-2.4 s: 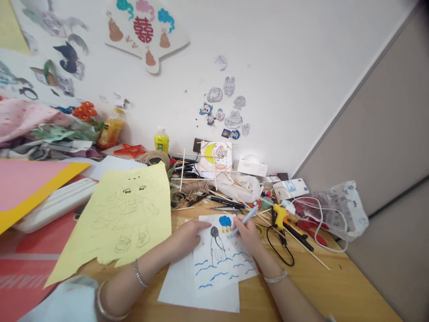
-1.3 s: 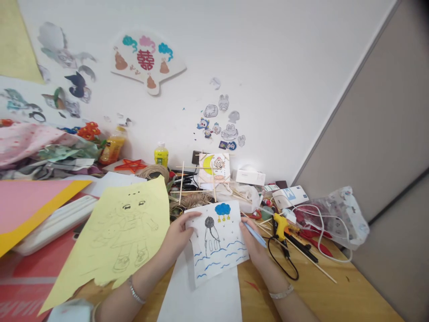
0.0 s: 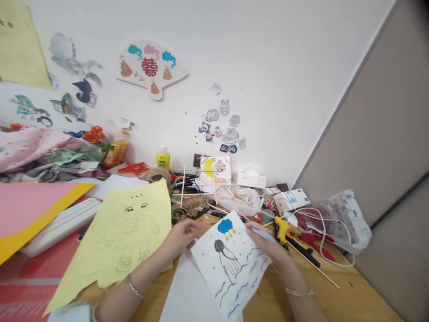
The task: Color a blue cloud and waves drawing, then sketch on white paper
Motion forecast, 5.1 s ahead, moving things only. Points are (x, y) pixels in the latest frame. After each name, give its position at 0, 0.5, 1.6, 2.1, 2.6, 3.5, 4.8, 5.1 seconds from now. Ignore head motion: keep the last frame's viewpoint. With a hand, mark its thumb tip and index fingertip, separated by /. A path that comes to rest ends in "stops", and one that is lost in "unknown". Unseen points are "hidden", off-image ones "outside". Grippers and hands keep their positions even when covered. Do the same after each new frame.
cloud and waves drawing: (231, 265) (231, 272) (230, 275) (231, 276) (231, 277) (230, 275) (224, 268) (224, 269)
light blue marker pen: (261, 234) (257, 239) (224, 235) (223, 235) (223, 236) (226, 234) (220, 246) (220, 245)
left hand: (203, 227)/(201, 230) (207, 239)/(205, 242) (207, 243)/(205, 239) (207, 244)/(205, 241) (207, 246)/(205, 242) (207, 244)/(206, 240) (204, 239)/(202, 236) unknown
right hand: (247, 230)/(245, 233) (240, 227)/(234, 229) (207, 236)/(213, 244) (208, 237)/(214, 244) (208, 237)/(214, 243) (211, 235)/(216, 243) (202, 250)/(209, 255) (202, 249)/(209, 255)

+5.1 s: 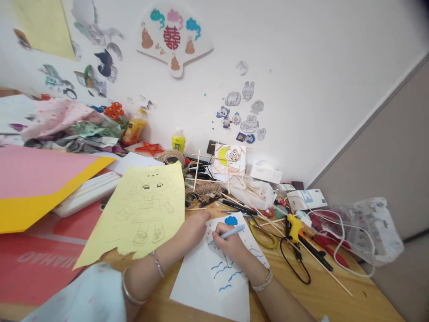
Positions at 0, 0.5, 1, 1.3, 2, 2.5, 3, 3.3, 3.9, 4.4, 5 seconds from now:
cloud and waves drawing: (232, 255) (232, 255) (231, 254) (231, 254) (231, 254) (231, 254) (231, 254) (226, 242) stops
light blue marker pen: (231, 233) (230, 234) (238, 225) (238, 225) (237, 226) (237, 226) (237, 226) (236, 231) (229, 238) stops
right hand: (212, 233)/(220, 240) (214, 234)/(220, 240) (221, 225)/(226, 232) (220, 224)/(225, 232) (220, 226)/(225, 233) (220, 225)/(225, 233) (220, 225)/(226, 232) (215, 232)/(221, 239) (210, 239)/(217, 244) stops

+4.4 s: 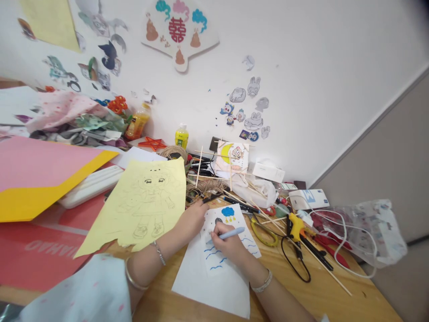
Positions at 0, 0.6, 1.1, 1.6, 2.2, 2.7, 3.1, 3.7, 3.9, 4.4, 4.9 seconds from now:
cloud and waves drawing: (228, 240) (228, 240) (227, 239) (226, 240) (227, 240) (227, 240) (224, 237) (215, 247) (208, 261) (207, 263) (207, 265)
light blue marker pen: (230, 233) (230, 234) (239, 226) (236, 228) (237, 227) (237, 227) (263, 216) (258, 221) (253, 220) (248, 222) (247, 221)
left hand: (210, 216)/(209, 209) (210, 216)/(209, 209) (211, 216)/(210, 210) (211, 217)/(210, 211) (210, 217)/(209, 211) (211, 217)/(210, 211) (209, 208)/(210, 203) (202, 218)/(208, 215) (200, 221)/(204, 217) (219, 247)/(230, 233) (219, 252)/(228, 237)
right hand: (212, 234)/(218, 239) (212, 235)/(218, 240) (221, 226)/(226, 233) (218, 229)/(224, 235) (218, 227)/(225, 235) (218, 228)/(224, 235) (245, 205)/(243, 212) (235, 211)/(237, 220) (233, 213)/(237, 224) (232, 217)/(238, 228) (233, 218)/(240, 227)

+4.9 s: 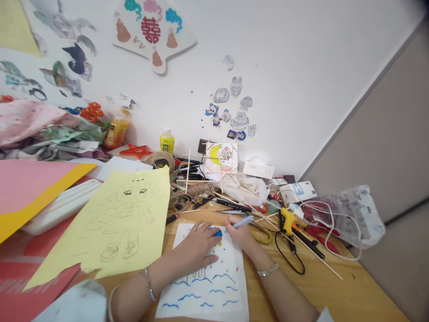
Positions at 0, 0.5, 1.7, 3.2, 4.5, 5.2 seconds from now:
cloud and waves drawing: (202, 275) (202, 275) (199, 267) (199, 266) (196, 259) (196, 259)
left hand: (214, 259)/(222, 242) (214, 258)/(222, 242) (210, 245)/(219, 238) (208, 245)/(218, 237) (208, 244)/(213, 228) (208, 244)/(213, 227)
right hand: (226, 221)/(233, 229) (227, 221)/(234, 229) (223, 221)/(228, 231) (224, 221)/(230, 230) (218, 225)/(225, 234) (219, 225)/(227, 235)

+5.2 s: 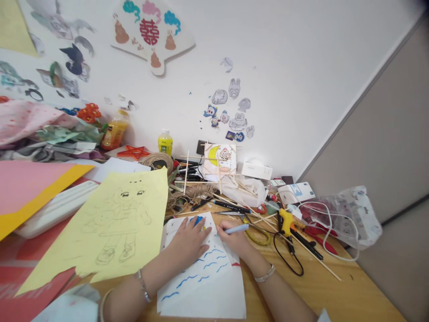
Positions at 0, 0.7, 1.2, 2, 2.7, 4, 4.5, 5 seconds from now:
cloud and waves drawing: (194, 261) (192, 256) (196, 256) (197, 255) (209, 226) (214, 220) (218, 210) (218, 210)
light blue marker pen: (235, 229) (238, 228) (239, 230) (238, 228) (249, 225) (240, 240) (261, 254) (259, 256)
left hand: (207, 246)/(211, 229) (203, 241)/(207, 225) (200, 259)/(204, 227) (191, 226)/(200, 220) (189, 199)/(188, 197) (215, 236)/(225, 223) (227, 255)/(244, 254) (230, 258)/(248, 256)
right hand: (217, 227)/(225, 236) (220, 227)/(225, 238) (217, 225)/(222, 235) (226, 216)/(224, 214) (233, 210)/(231, 209) (235, 215)/(230, 211) (230, 230)/(221, 222) (228, 233)/(222, 232)

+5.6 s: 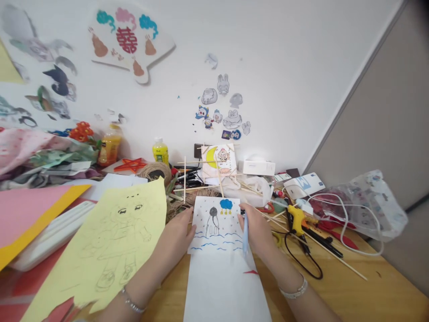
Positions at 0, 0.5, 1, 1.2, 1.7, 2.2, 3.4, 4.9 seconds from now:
cloud and waves drawing: (217, 225) (217, 226) (218, 235) (228, 225) (223, 221) (207, 225) (223, 230) (245, 190)
light blue marker pen: (245, 233) (241, 233) (238, 233) (252, 225) (265, 223) (250, 229) (259, 225) (272, 187)
wooden skewer frame: (202, 180) (202, 180) (202, 180) (202, 180) (202, 180) (202, 180) (202, 180) (232, 190)
left hand: (192, 223)/(197, 207) (191, 226)/(197, 212) (192, 223)/(202, 220) (210, 241)/(219, 236) (221, 255)/(228, 235) (195, 211)/(204, 208) (197, 208)/(203, 206) (211, 178)/(212, 178)
right hand: (240, 215)/(236, 207) (242, 221)/(235, 215) (239, 219)/(234, 212) (245, 207)/(247, 203) (251, 203)/(256, 201) (237, 213)/(241, 208) (244, 209)/(242, 212) (265, 172)/(265, 177)

